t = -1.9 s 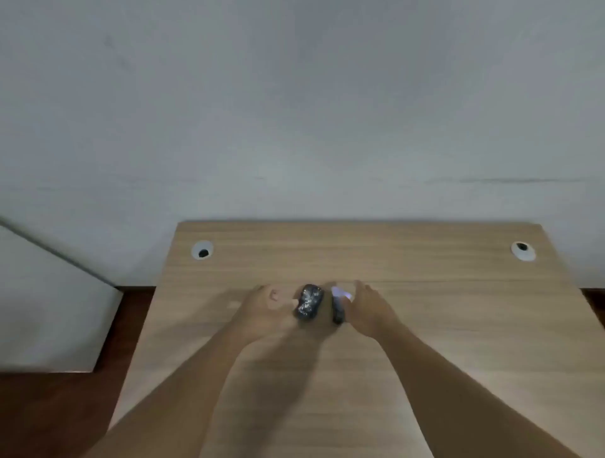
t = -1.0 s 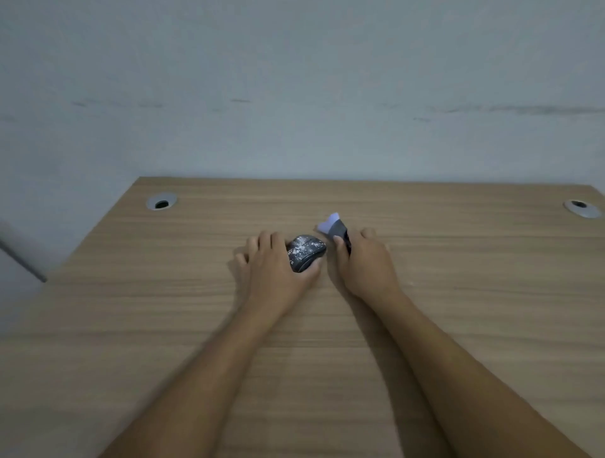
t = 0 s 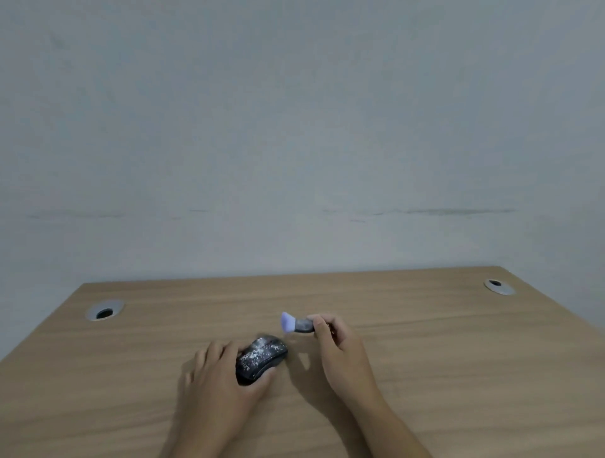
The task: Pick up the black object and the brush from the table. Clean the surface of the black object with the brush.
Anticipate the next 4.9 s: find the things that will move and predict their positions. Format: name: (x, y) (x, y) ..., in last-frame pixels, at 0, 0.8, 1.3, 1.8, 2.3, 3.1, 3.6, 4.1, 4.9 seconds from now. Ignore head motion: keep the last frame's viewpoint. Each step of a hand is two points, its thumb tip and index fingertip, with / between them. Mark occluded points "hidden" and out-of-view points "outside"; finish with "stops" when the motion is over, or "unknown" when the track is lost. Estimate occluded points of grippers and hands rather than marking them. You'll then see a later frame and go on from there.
black computer mouse: (260, 358) (264, 357) (252, 348) (248, 346) (251, 350) (256, 353) stops
black-handled brush with lavender bristles: (305, 325) (312, 333) (291, 342) (290, 343) (299, 341) (289, 340) (290, 338) (291, 333) (292, 329)
left hand: (273, 367)/(255, 342) (277, 371)/(262, 337) (261, 366)/(257, 339) (254, 364)/(248, 335) (257, 368)/(250, 339) (256, 375)/(254, 344) (258, 369)/(252, 339) stops
right hand: (320, 320)/(309, 323) (325, 317)/(320, 319) (304, 333)/(299, 326) (303, 333)/(299, 328) (314, 330)/(309, 328) (305, 327)/(301, 324) (303, 322)/(300, 325) (307, 317)/(304, 319) (310, 317)/(309, 312)

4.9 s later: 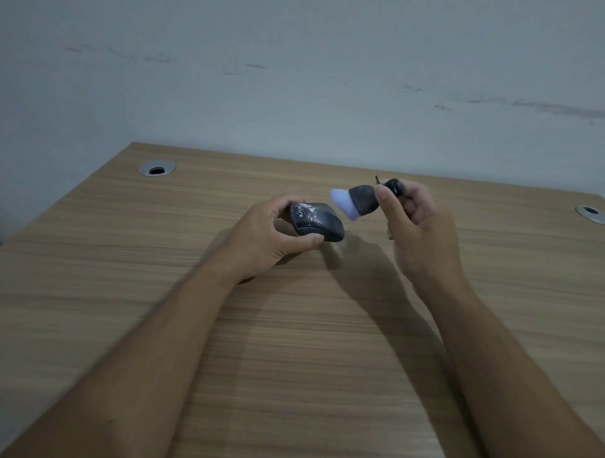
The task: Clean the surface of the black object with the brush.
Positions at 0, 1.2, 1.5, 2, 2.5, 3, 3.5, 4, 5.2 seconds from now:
black computer mouse: (317, 221) (313, 216) (320, 221) (320, 220) (329, 224) (331, 226) (328, 228) (319, 217) (307, 217)
black-handled brush with lavender bristles: (366, 198) (356, 204) (342, 202) (357, 203) (375, 199) (371, 192) (360, 200) (368, 209) (342, 210)
left hand: (319, 237)/(312, 208) (312, 239)/(315, 198) (318, 242)/(319, 203) (314, 242)/(321, 200) (317, 240)/(334, 200) (317, 242)/(330, 204) (323, 242)/(328, 208) (325, 241)/(320, 199) (311, 233)/(308, 205)
right hand: (385, 191)/(384, 188) (373, 199)/(376, 195) (363, 198)/(365, 192) (374, 197)/(375, 193) (394, 191)/(393, 194) (391, 187)/(389, 186) (379, 193)/(378, 196) (381, 203)/(385, 209) (359, 208)/(360, 208)

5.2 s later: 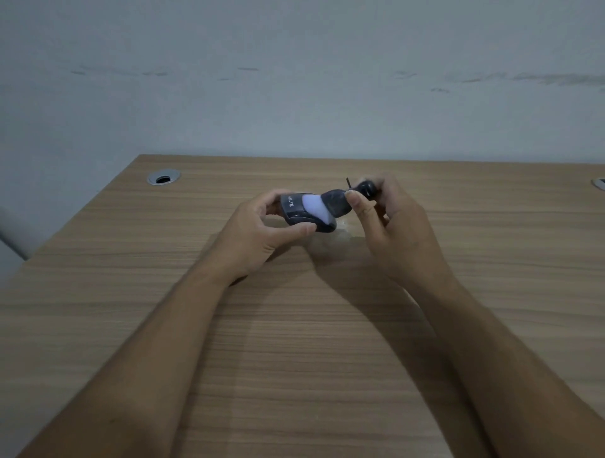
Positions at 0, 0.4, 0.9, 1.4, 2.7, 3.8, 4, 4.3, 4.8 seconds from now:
black-handled brush with lavender bristles: (338, 202) (344, 195) (338, 204) (334, 204) (346, 201) (354, 205) (329, 208) (351, 199) (332, 202)
left hand: (310, 227)/(306, 201) (316, 222)/(313, 194) (308, 227)/(304, 198) (311, 233)/(307, 198) (313, 230)/(314, 189) (311, 229)/(306, 195) (312, 237)/(312, 202) (318, 238)/(316, 198) (312, 243)/(317, 206)
right hand: (355, 198)/(357, 198) (366, 190)/(364, 189) (356, 201)/(357, 200) (353, 203)/(355, 199) (362, 195)/(363, 196) (370, 199)/(372, 201) (348, 203)/(349, 202) (368, 194)/(370, 197) (350, 197)/(352, 196)

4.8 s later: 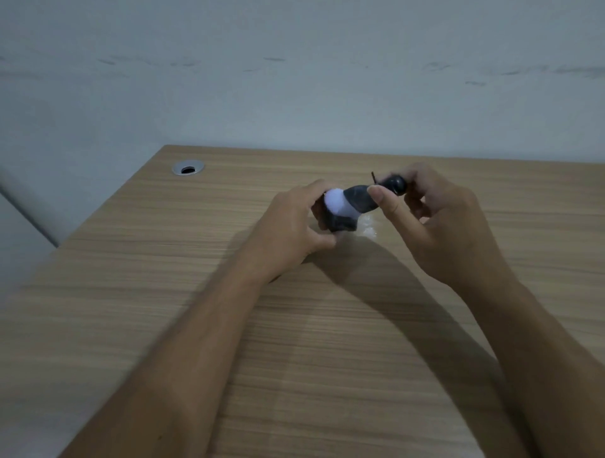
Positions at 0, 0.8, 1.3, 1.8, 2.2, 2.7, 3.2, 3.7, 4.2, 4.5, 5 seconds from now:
black computer mouse: (337, 214) (329, 201) (325, 194) (327, 190) (339, 201) (352, 210) (348, 208) (349, 208) (361, 202) (354, 199) (351, 199)
black-handled brush with lavender bristles: (362, 197) (361, 197) (360, 202) (380, 200) (380, 189) (373, 195) (375, 193) (371, 214) (403, 188) (392, 177) (394, 184)
left hand: (337, 239)/(343, 201) (336, 221)/(329, 192) (338, 217)/(325, 187) (337, 206)/(321, 186) (348, 224)/(333, 192) (336, 235)/(344, 193) (332, 232)/(345, 190) (336, 235)/(356, 187) (361, 230)/(362, 177) (346, 229)/(347, 178) (346, 223)/(342, 191)
right hand: (382, 192)/(383, 192) (381, 196)/(379, 192) (378, 201)/(377, 197) (394, 195)/(393, 195) (397, 182)/(398, 188) (389, 185)/(392, 184) (390, 183)/(396, 182) (382, 194)/(387, 202) (421, 169)/(417, 187) (418, 160)/(412, 177) (414, 169)/(411, 185)

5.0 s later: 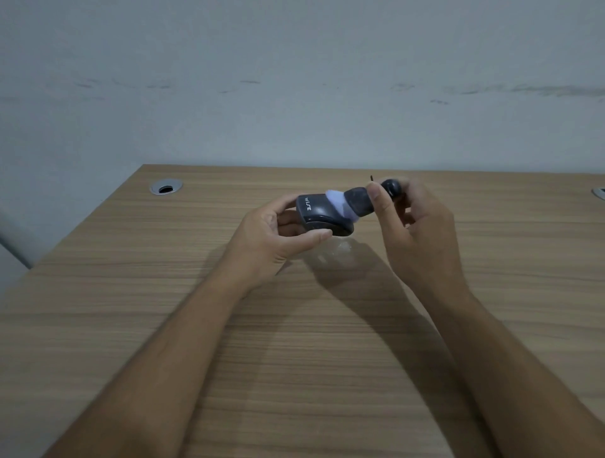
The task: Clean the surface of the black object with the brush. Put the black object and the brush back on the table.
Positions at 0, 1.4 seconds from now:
black computer mouse: (323, 214) (267, 240)
black-handled brush with lavender bristles: (361, 200) (329, 242)
left hand: (320, 238)/(315, 207) (286, 252)/(253, 243)
right hand: (378, 186)/(377, 201) (321, 252)/(319, 238)

